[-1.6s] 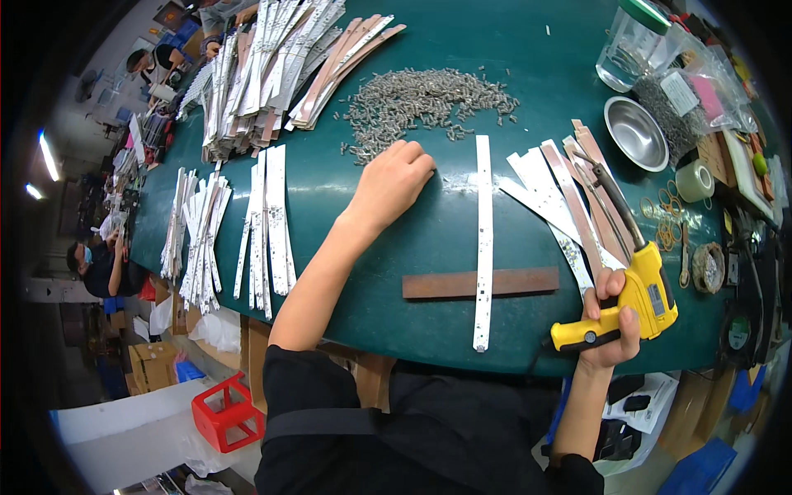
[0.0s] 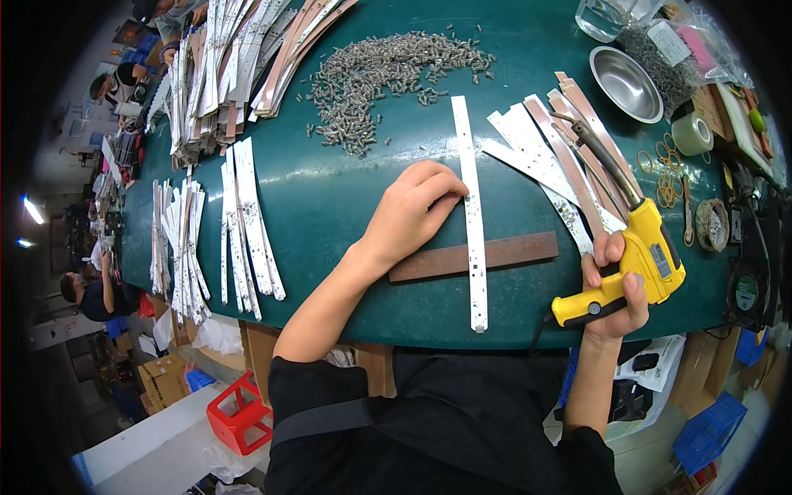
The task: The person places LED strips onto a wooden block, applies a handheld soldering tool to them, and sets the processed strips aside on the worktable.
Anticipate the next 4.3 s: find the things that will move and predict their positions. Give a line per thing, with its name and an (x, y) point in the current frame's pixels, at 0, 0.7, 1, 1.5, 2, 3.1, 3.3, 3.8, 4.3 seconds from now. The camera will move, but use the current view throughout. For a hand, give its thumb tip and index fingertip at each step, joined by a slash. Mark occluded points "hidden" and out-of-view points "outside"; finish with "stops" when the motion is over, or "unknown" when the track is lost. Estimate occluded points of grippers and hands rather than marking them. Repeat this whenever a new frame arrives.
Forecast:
yellow soldering gun: hidden (582, 275) (579, 273) (597, 285) (636, 293) (650, 299) (626, 293) (629, 306) (678, 325)
white LED strip: (474, 215) (474, 215) (474, 215) (474, 215) (474, 215) (465, 220) (395, 191) (253, 222) (257, 223)
white LED strip with copper back: (557, 183) (557, 183) (557, 183) (557, 183) (557, 183) (557, 183) (557, 183) (557, 183) (558, 232)
left hand: (453, 196)/(460, 187) (452, 200)/(453, 183) (453, 199)/(454, 185) (453, 199)/(455, 187) (446, 200)/(447, 184) (470, 304)/(488, 302) (409, 285)/(427, 278) (263, 276)/(275, 258) (514, 230)/(533, 219)

